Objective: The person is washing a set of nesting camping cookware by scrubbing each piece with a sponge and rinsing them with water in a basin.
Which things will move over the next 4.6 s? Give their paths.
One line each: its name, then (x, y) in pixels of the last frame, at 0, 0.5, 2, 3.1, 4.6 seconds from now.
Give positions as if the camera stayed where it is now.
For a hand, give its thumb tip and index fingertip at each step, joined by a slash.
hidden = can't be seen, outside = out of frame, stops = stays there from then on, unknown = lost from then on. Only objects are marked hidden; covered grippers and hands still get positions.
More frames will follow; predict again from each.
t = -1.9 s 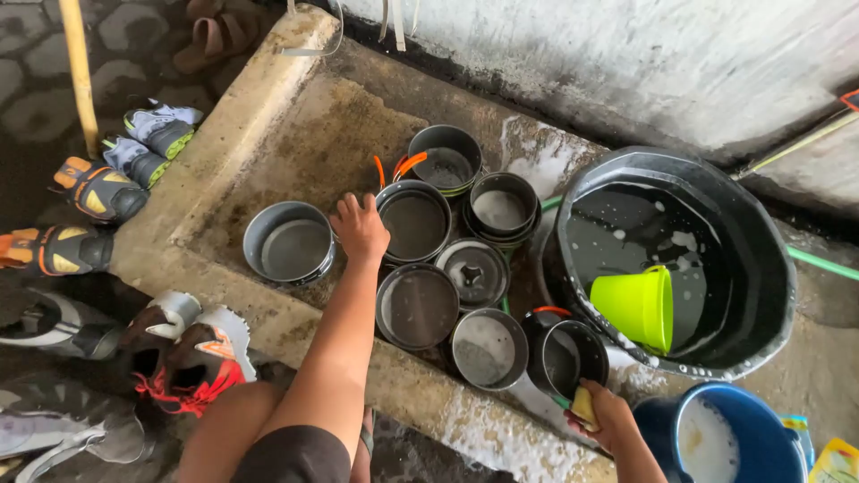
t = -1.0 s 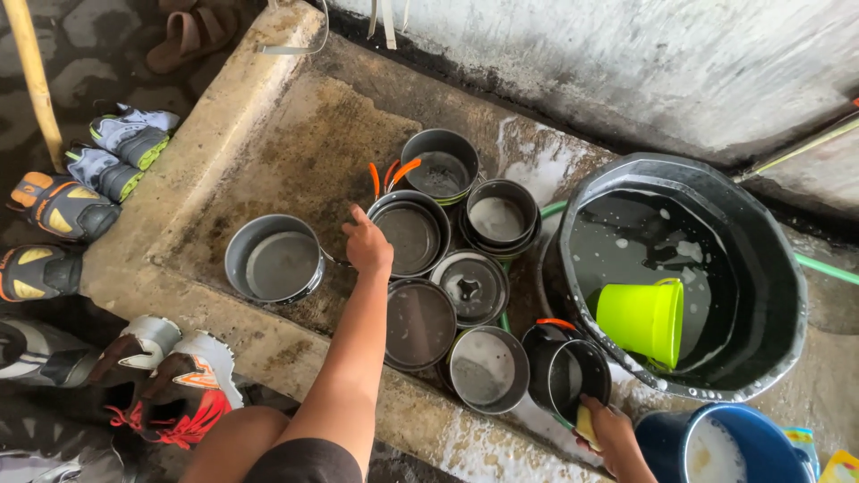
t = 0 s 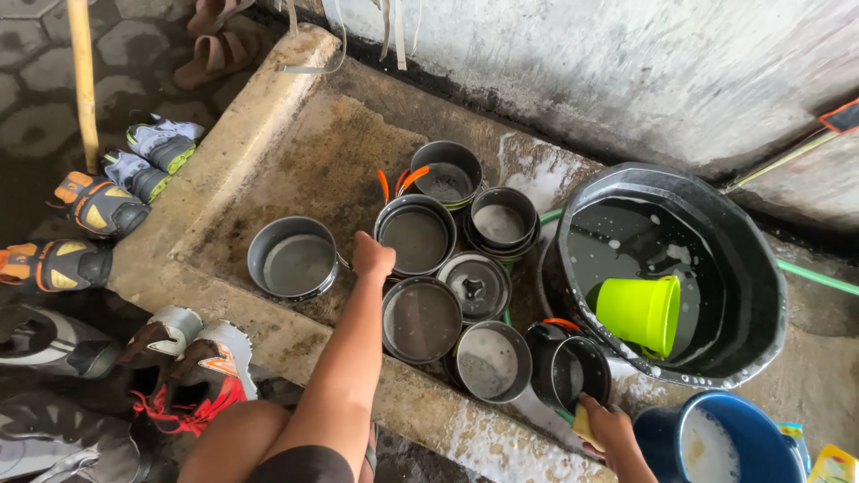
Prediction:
shallow gray pan with orange folding handle: (415, 237) (418, 233) (412, 236) (415, 225) (404, 277)
small dark pot with orange handles: (574, 372) (573, 374) (583, 392) (579, 385) (608, 425)
left hand: (383, 252)/(370, 242) (387, 246)/(376, 236) (391, 264)/(399, 265) (397, 266)/(402, 267) (370, 269)/(371, 262)
right hand: (582, 393)/(588, 415) (583, 393)/(588, 416) (577, 401)/(585, 423) (578, 403)/(588, 423) (586, 416)/(596, 428)

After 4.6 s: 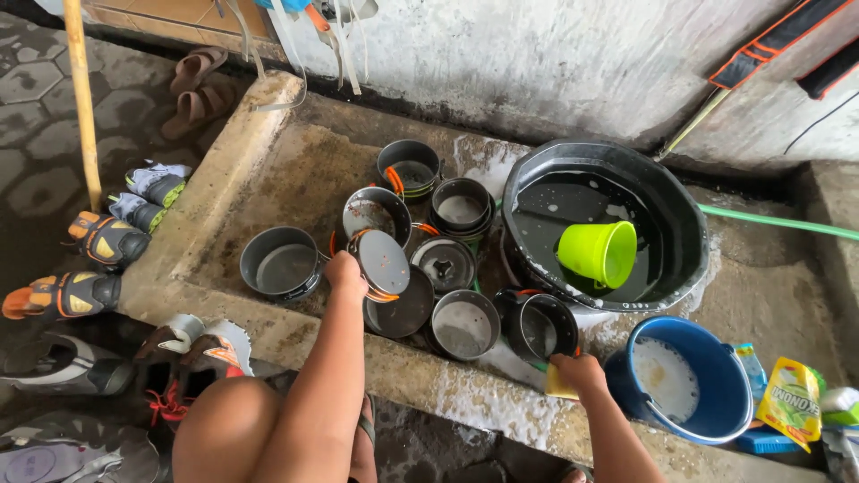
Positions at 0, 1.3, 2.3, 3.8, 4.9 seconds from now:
shallow gray pan with orange folding handle: (380, 263) (484, 312) (389, 222) (373, 211) (393, 193)
yellow sponge: (560, 381) (589, 384) (553, 369) (440, 312) (456, 335)
small dark pot with orange handles: (544, 329) (541, 328) (524, 325) (422, 242) (422, 242)
small round gray lid: hidden hidden hidden (507, 307) (451, 297)
left hand: (348, 259)/(350, 255) (487, 284)/(482, 287) (410, 197)/(402, 199) (388, 185)/(381, 192) (407, 160)/(396, 169)
right hand: (554, 357)/(568, 370) (585, 362)/(581, 370) (548, 349)/(545, 354) (434, 285)/(441, 273) (471, 316)/(471, 318)

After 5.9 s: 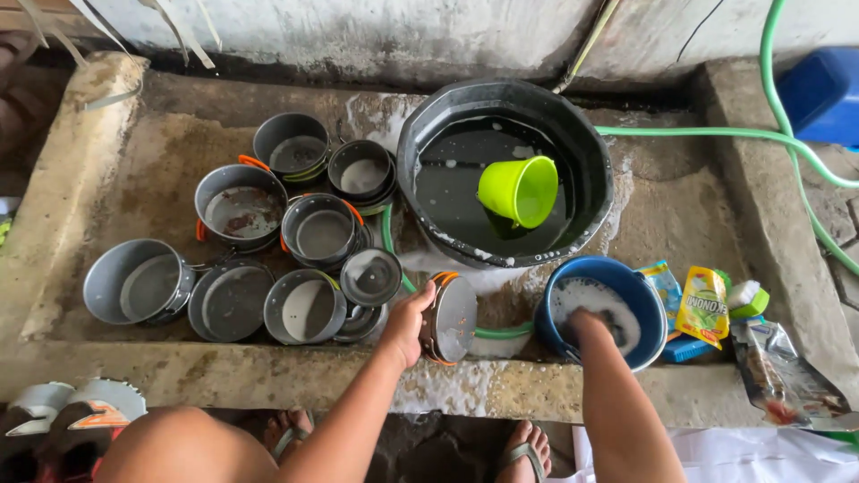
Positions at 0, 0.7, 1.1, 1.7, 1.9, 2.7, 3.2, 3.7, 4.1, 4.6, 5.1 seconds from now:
shallow gray pan with orange folding handle: (451, 318) (466, 331) (475, 340) (427, 326) (452, 338) (471, 329) (482, 321) (452, 300) (478, 314) (451, 322) (475, 303)
yellow sponge: hidden hidden hidden (435, 313) hidden hidden hidden (464, 310) (479, 302) (498, 292) (516, 282)
left hand: (439, 280)/(446, 285) (453, 297)/(463, 318) (443, 302)/(454, 327) (446, 321)/(432, 307) (426, 298)/(450, 318) (475, 343)/(456, 308) (492, 342)/(470, 323) (451, 313)/(443, 311) (468, 316)/(433, 294) (477, 328)/(473, 318) (481, 351)/(478, 335)
right hand: (551, 317)/(562, 314) (498, 306)/(496, 302) (476, 288)/(482, 279) (432, 318)/(436, 297) (474, 292)/(481, 280) (502, 282)/(502, 279) (531, 285)/(520, 285) (463, 320)/(476, 306) (525, 278)/(534, 289) (457, 304)/(460, 290) (493, 294)/(509, 284)

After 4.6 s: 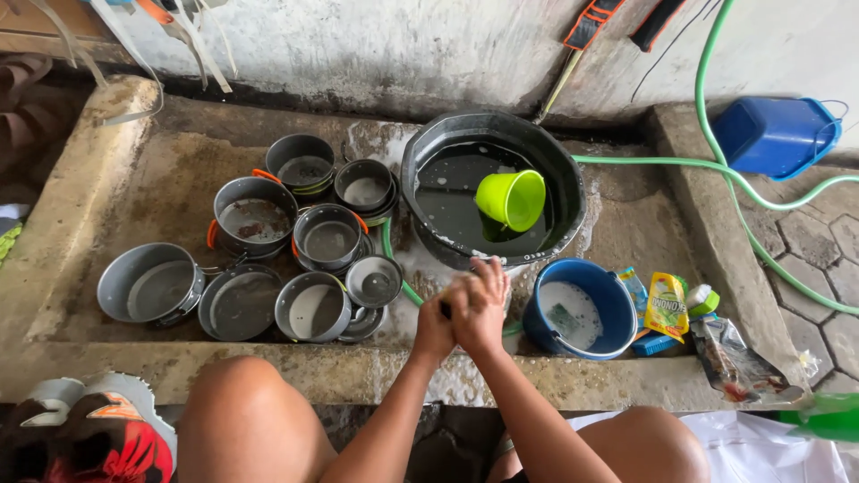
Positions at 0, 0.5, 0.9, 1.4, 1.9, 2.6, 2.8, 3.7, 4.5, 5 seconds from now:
shallow gray pan with orange folding handle: (450, 306) (469, 292) (461, 292) (467, 292) (467, 287) (469, 269) (475, 292) (467, 289) (484, 292) (475, 299)
yellow sponge: (489, 283) (505, 274) (505, 290) (550, 319) (553, 304) (445, 276) (472, 280) (482, 268) (472, 267) (466, 266)
left hand: (473, 310)/(469, 303) (475, 334)/(473, 318) (430, 280)/(424, 268) (439, 275)/(430, 264) (438, 259)/(432, 255) (435, 250)/(436, 241) (449, 261)/(447, 250) (442, 256)/(439, 250) (453, 264)/(448, 258) (446, 259)/(447, 257)
right hand: (456, 289)/(458, 277) (485, 285)/(498, 277) (487, 286)/(503, 300) (531, 285)/(536, 301) (544, 277)/(537, 289) (444, 306)/(444, 290) (485, 284)/(489, 279) (487, 288)/(477, 284) (450, 286)/(456, 277) (467, 277)/(478, 261)

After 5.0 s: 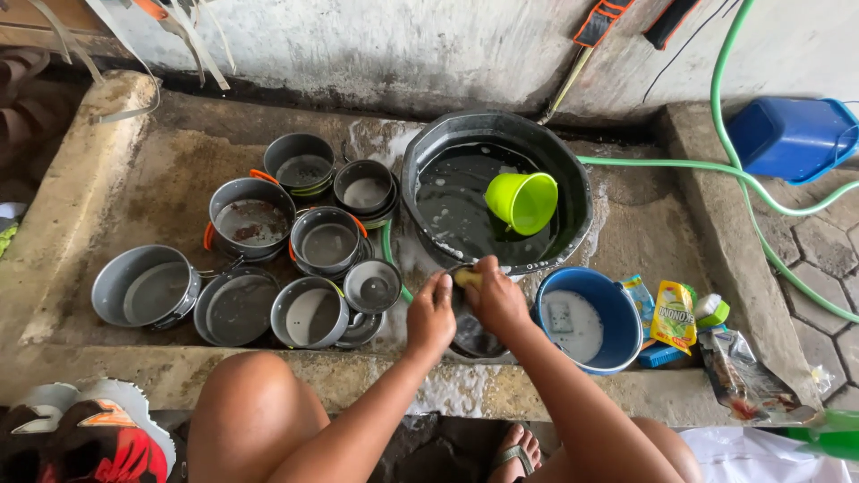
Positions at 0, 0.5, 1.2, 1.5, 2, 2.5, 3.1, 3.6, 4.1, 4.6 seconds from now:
shallow gray pan with orange folding handle: (475, 315) (469, 292) (476, 296) (466, 286) (470, 296) (467, 308) (462, 282) (478, 291) (457, 284) (474, 306)
yellow sponge: (467, 278) (463, 297) (464, 279) (446, 301) (459, 281) (454, 291) (448, 303) (439, 286) (443, 299) (448, 313)
left hand: (445, 274)/(447, 270) (433, 261)/(438, 248) (435, 264)/(445, 257) (427, 267)/(429, 250) (441, 267)/(443, 253) (440, 268)/(442, 260) (429, 264)/(432, 248) (413, 270)/(436, 257) (416, 253)/(420, 251) (431, 264)/(442, 269)
right hand: (468, 289)/(479, 273) (461, 300)/(466, 293) (461, 277)/(474, 259) (431, 310)/(420, 282) (448, 291)/(448, 270) (468, 282)/(461, 278) (446, 325)/(439, 290) (436, 292)/(430, 287) (433, 324)/(441, 323) (429, 328)/(430, 303)

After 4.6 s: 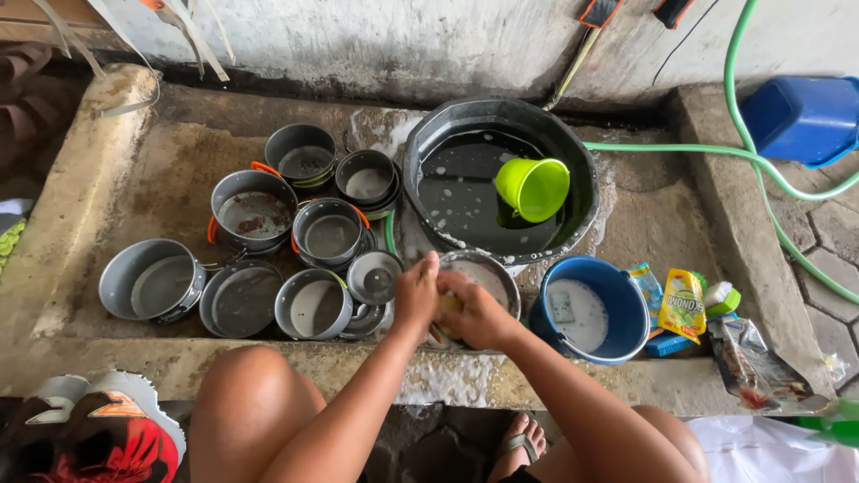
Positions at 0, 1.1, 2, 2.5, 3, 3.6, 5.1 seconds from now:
shallow gray pan with orange folding handle: (475, 295) (452, 272) (447, 286) (444, 284) (462, 291) (458, 292) (452, 289)
yellow sponge: (450, 303) (435, 310) (486, 269) (480, 255) (475, 265) (488, 267) (464, 273)
left hand: (431, 254)/(442, 258) (418, 244)/(417, 236) (412, 265)/(399, 238) (471, 330)/(461, 330) (457, 283)/(453, 311) (422, 255)/(439, 268) (424, 257)/(427, 250)
right hand: (430, 318)/(430, 292) (430, 313)/(424, 301) (469, 282)/(490, 267) (471, 264)/(487, 257) (467, 261)/(472, 252) (485, 247)/(480, 264) (470, 281)/(478, 266)

